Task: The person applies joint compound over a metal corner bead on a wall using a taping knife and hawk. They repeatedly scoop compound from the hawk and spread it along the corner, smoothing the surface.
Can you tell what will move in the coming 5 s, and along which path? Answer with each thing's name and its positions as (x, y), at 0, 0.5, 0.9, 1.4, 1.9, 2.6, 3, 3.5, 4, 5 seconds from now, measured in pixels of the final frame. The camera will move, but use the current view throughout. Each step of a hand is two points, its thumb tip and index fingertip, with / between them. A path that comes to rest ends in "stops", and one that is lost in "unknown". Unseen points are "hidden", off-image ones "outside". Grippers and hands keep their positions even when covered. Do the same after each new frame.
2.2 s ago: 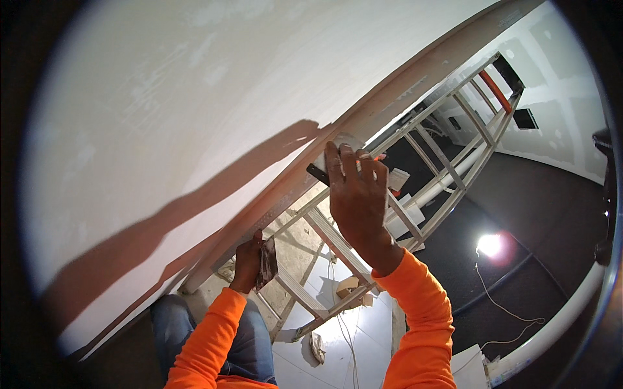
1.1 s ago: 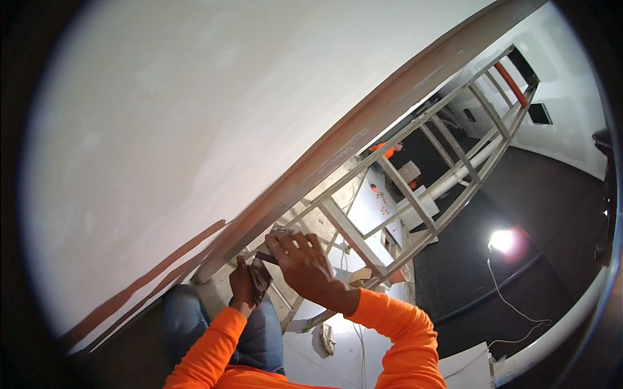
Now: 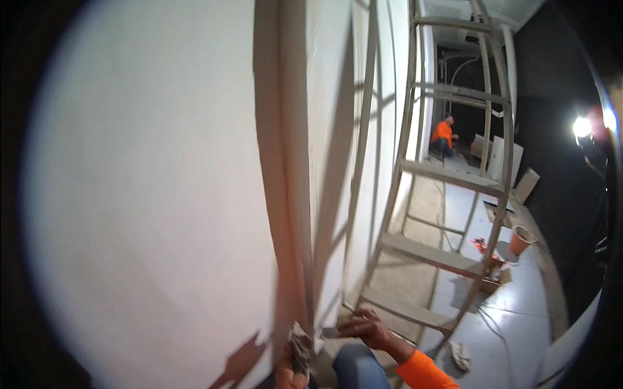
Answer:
small putty scraper with black grip: (341, 331) (327, 326) (316, 322) (324, 321) (349, 302) (318, 280) (311, 278) (311, 272) (313, 282) (311, 261)
wide metal scraper with compound (hawk): (301, 348) (290, 308) (295, 318) (285, 311) (314, 348) (337, 341) (344, 335) (343, 336) (342, 318) (342, 319)
left hand: (281, 342)/(291, 336) (258, 327)/(257, 312) (259, 329)/(262, 322) (276, 324)/(269, 315) (307, 353)/(305, 346) (333, 340)/(330, 331) (338, 335)/(336, 327) (337, 335)/(337, 330) (340, 317)/(340, 310) (339, 319)/(336, 311)
right hand: (352, 332)/(339, 334) (320, 323)/(310, 316) (324, 320)/(314, 314) (336, 325)/(334, 323) (356, 306)/(350, 300) (328, 295)/(310, 279) (319, 289)/(306, 272) (321, 284)/(302, 269) (320, 292)/(303, 276) (324, 270)/(302, 255)

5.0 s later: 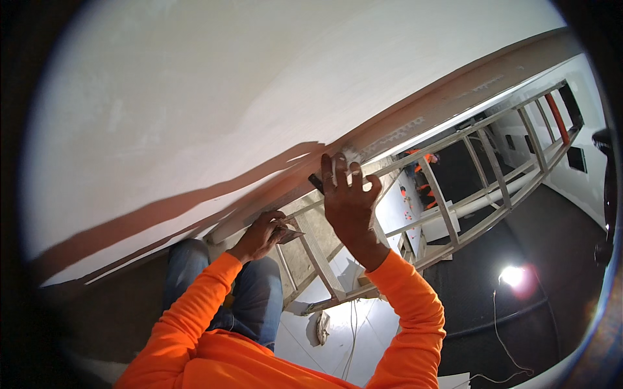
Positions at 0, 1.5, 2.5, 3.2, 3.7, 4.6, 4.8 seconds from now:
small putty scraper with black grip: (332, 168) (315, 178) (353, 223) (351, 250) (305, 248) (300, 202) (297, 202)
wide metal scraper with compound (hawk): (286, 234) (284, 234) (286, 239) (282, 244) (267, 243) (280, 226) (277, 227)
left hand: (284, 233)/(285, 223) (282, 233)/(284, 224) (276, 236)/(279, 227) (261, 238)/(269, 230) (269, 251)/(271, 240) (273, 228)/(276, 221) (274, 228)/(276, 221)
right hand: (335, 184)/(330, 156) (309, 196)/(307, 183) (337, 234)/(339, 220) (339, 251)/(340, 245) (311, 256)/(307, 253) (305, 224)/(298, 204) (298, 221)/(296, 198)

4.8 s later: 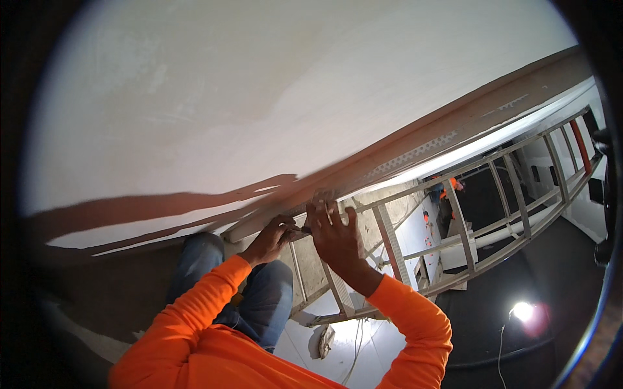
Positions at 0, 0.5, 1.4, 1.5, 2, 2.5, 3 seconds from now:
small putty scraper with black grip: (318, 210) (312, 226) (327, 212) (320, 219) (319, 213) (328, 217) (519, 120)
right hand: (317, 228)/(318, 206) (311, 241)/(310, 219) (326, 227)/(321, 200) (322, 233)/(316, 206) (320, 230)/(315, 202) (329, 237)/(328, 206) (520, 136)/(515, 111)

